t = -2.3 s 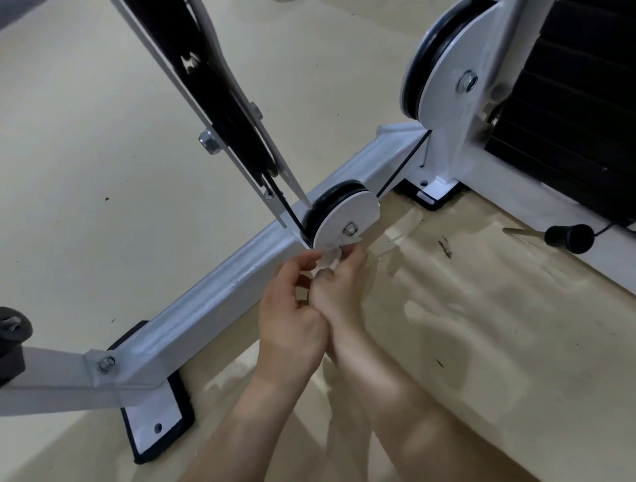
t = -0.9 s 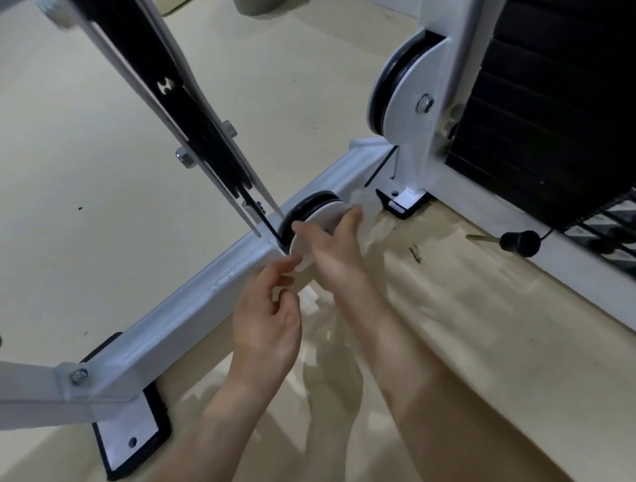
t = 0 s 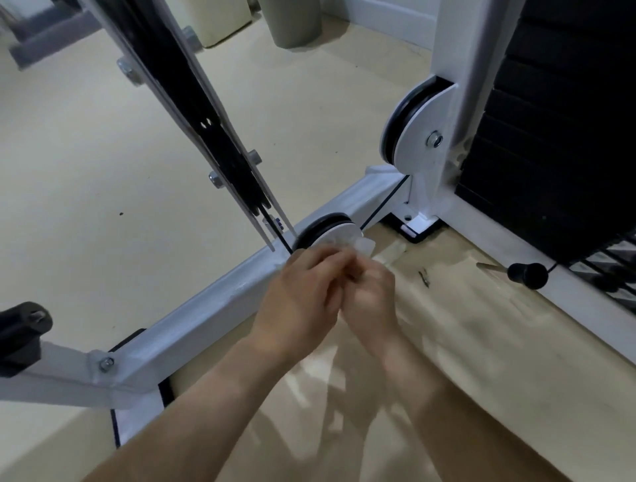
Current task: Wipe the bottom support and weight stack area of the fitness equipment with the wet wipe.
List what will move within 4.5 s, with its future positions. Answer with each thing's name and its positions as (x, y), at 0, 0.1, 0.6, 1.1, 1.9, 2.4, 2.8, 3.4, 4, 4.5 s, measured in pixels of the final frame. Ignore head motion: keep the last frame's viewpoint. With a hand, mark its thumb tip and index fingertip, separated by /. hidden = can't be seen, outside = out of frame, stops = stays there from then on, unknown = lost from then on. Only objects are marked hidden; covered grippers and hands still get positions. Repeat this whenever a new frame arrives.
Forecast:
white wet wipe: (360, 245) (334, 243) (344, 269) (367, 222) (421, 145) (420, 154) (418, 161) hidden hidden (459, 101)
left hand: (332, 277)/(350, 256) (318, 284)/(336, 255) (309, 311)/(333, 296) (349, 285)/(376, 225) (411, 145)/(465, 102) (356, 192)/(364, 183) (370, 152)/(368, 171) (383, 191)/(389, 186) (399, 134)/(372, 156) (449, 91)/(441, 99)
right hand: (333, 260)/(327, 253) (347, 236)/(353, 226) (329, 278)/(328, 269) (381, 234)/(368, 228) (409, 176)/(436, 123) (389, 201)/(377, 164) (423, 188)/(425, 156) (422, 173)/(428, 136) (420, 144)/(404, 124) (446, 86)/(452, 74)

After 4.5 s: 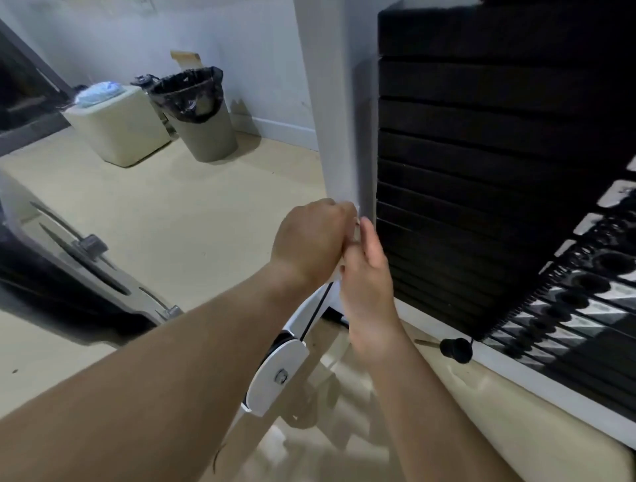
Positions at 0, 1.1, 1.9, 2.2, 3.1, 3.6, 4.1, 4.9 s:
white wet wipe: (356, 227) (340, 196) (316, 78) (318, 4) outside outside (345, 108) (343, 266)
left hand: (347, 218)/(343, 223) (345, 204)/(346, 196) (330, 98)/(340, 73) (334, 15)/outside outside outside (374, 84)/(331, 74) (364, 274)/(359, 290)
right hand: (341, 224)/(345, 208) (342, 251)/(342, 196) (324, 161)/(333, 67) (302, 118)/outside outside outside (341, 167)/(319, 97) (349, 305)/(342, 294)

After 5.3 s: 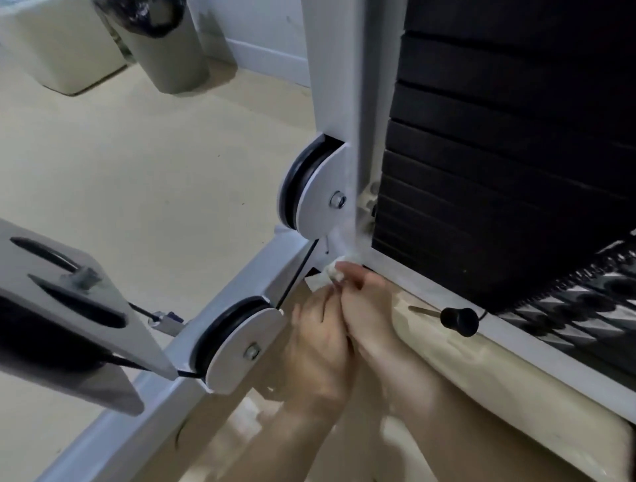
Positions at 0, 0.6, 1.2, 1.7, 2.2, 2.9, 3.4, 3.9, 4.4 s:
white wet wipe: (328, 275) (348, 269) (341, 238) (349, 261) (362, 228) (372, 262) (383, 275) (419, 300) (444, 314)
left hand: (344, 313)/(347, 298) (334, 289)/(328, 269) (349, 258)/(347, 252) (350, 272)/(357, 260) (362, 270)/(372, 239) (365, 251)/(365, 254) (374, 266)/(377, 262) (406, 289)/(402, 279) (429, 299)/(438, 297)
right hand: (346, 285)/(335, 278) (346, 300)/(341, 271) (347, 277)/(351, 240) (349, 287)/(354, 250) (345, 279)/(349, 247) (372, 296)/(376, 262) (397, 329)/(400, 291) (431, 367)/(420, 343) (452, 338)/(471, 333)

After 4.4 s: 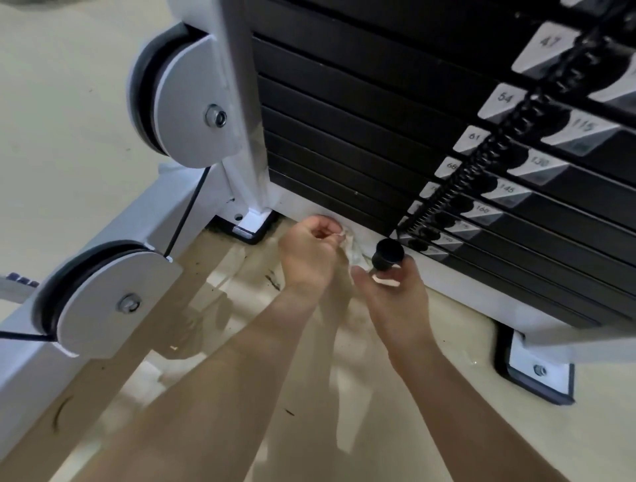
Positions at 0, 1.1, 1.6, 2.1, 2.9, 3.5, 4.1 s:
white wet wipe: (352, 248) (368, 267) (357, 282) (344, 298) (319, 229) (394, 271) (392, 345)
left hand: (339, 237)/(345, 231) (328, 291)/(352, 258) (370, 301)/(387, 277) (355, 304)/(356, 287) (309, 229)/(313, 223) (391, 267)/(398, 264) (394, 300)/(385, 303)
right hand: (358, 269)/(375, 263) (387, 279)/(370, 252) (417, 276)/(416, 291) (344, 298)/(346, 299) (354, 296)/(344, 284) (397, 284)/(395, 273) (400, 325)/(390, 322)

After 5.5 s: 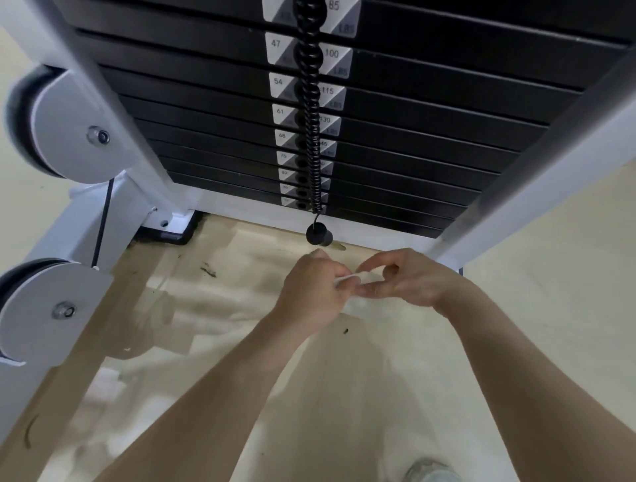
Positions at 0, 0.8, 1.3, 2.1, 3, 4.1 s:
white wet wipe: (354, 288) (277, 221) (319, 243) (413, 260) (446, 259) (460, 262)
left hand: (354, 273)/(352, 284) (270, 210)/(268, 205) (317, 243)/(318, 234) (409, 273)/(410, 251) (437, 265)/(440, 250) (442, 261)/(447, 255)
right hand: (352, 285)/(357, 275) (288, 225)/(275, 219) (326, 242)/(310, 231) (419, 262)/(406, 245) (454, 272)/(452, 269) (454, 268)/(464, 242)

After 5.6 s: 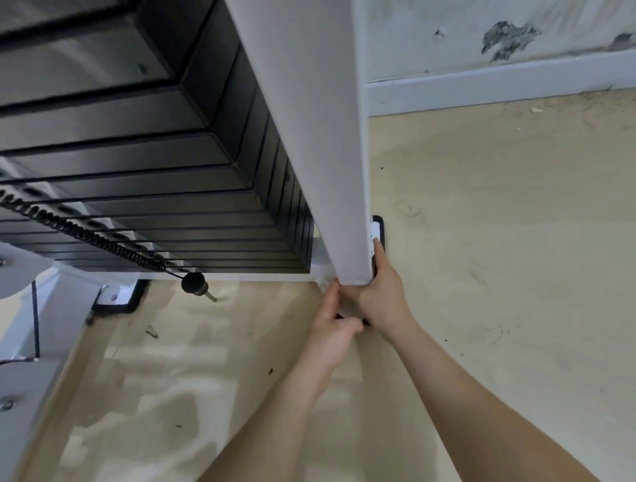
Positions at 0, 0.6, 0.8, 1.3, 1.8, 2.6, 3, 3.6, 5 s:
white wet wipe: (343, 301) (374, 270) (374, 244) (335, 282) (340, 279) (359, 293) (372, 250) (350, 295) (400, 308)
left hand: (364, 328)/(354, 278) (376, 338)/(364, 274) (364, 336)/(359, 274) (339, 348)/(357, 289) (326, 307)/(350, 242) (340, 339)/(360, 302) (350, 346)/(368, 300) (346, 347)/(349, 311) (378, 327)/(375, 322)
right hand: (339, 285)/(362, 241) (366, 284)/(375, 227) (363, 273)/(375, 212) (362, 268)/(380, 198) (326, 241)/(366, 173) (353, 293)/(379, 253) (378, 260)/(379, 221) (352, 317)/(343, 306) (419, 298)/(419, 295)

